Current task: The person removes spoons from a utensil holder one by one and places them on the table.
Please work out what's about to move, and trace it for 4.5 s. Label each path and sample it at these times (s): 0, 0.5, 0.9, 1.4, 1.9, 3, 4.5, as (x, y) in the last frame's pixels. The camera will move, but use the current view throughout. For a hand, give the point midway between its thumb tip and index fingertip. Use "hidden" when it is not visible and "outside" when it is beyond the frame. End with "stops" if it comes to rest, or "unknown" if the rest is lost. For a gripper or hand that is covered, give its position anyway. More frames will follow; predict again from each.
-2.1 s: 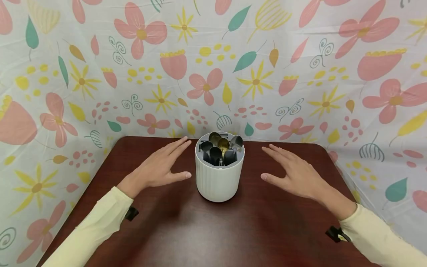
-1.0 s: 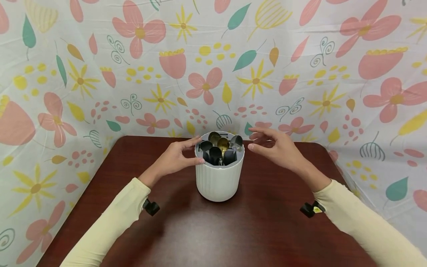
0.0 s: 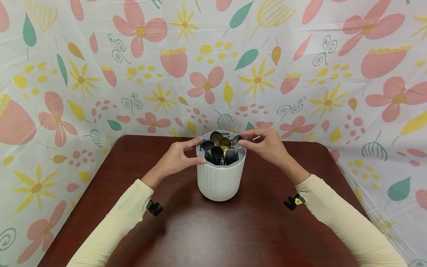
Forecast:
small silver spoon: (237, 142) (236, 142) (236, 142) (238, 140) (240, 133) (266, 123) (257, 172)
right hand: (247, 139) (246, 141) (246, 139) (249, 133) (252, 116) (278, 100) (264, 152)

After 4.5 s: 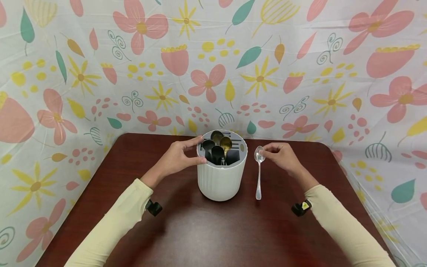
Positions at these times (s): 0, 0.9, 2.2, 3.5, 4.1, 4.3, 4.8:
small silver spoon: (259, 172) (255, 181) (252, 182) stops
right hand: (266, 152) (262, 163) (260, 164) (261, 166) (263, 154) (266, 147) (263, 136)

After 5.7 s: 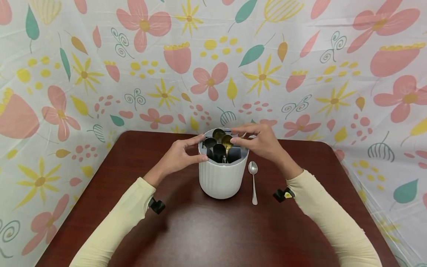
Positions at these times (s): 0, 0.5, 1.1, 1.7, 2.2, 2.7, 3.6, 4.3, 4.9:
ornate gold spoon: (227, 142) (227, 142) (227, 142) (228, 144) (229, 143) (231, 140) (236, 126) (271, 126) (279, 143)
right hand: (238, 137) (235, 140) (236, 142) (237, 142) (239, 139) (241, 135) (250, 107) (286, 105) (293, 125)

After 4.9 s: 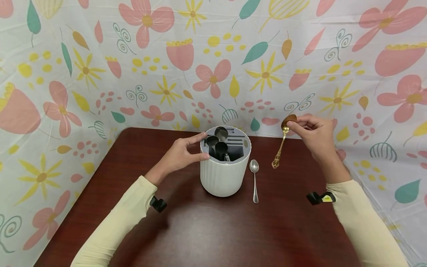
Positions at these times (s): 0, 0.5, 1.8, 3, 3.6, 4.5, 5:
ornate gold spoon: (282, 142) (278, 162) (272, 179) (267, 179) stops
right hand: (297, 124) (287, 144) (279, 163) (276, 167) (275, 169) (278, 167) (278, 151)

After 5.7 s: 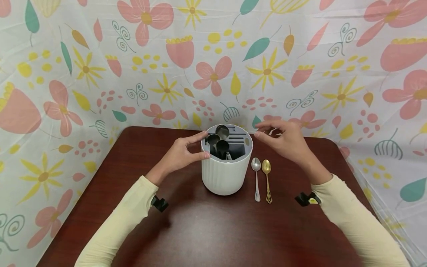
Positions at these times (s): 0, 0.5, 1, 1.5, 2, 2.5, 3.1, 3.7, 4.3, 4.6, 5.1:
large silver spoon: (222, 148) (222, 148) (222, 148) (222, 148) (222, 147) (222, 146) (224, 145) (226, 137) (238, 120) (251, 111) (277, 111)
right hand: (262, 131) (244, 138) (234, 142) (232, 143) (232, 144) (233, 142) (236, 139) (240, 126) (256, 97) (271, 86) (299, 84)

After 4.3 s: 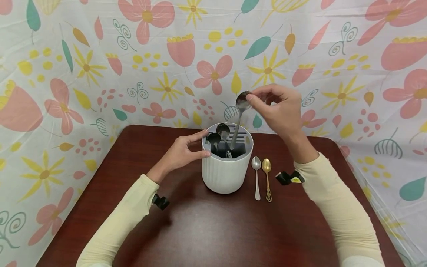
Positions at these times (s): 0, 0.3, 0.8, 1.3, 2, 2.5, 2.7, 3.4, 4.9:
large silver spoon: (239, 119) (252, 110) (278, 110) (290, 128) (286, 158) (284, 171) (283, 173) (281, 175) (279, 176)
right hand: (257, 96) (272, 85) (300, 83) (307, 106) (298, 137) (293, 151) (292, 154) (289, 158) (288, 159)

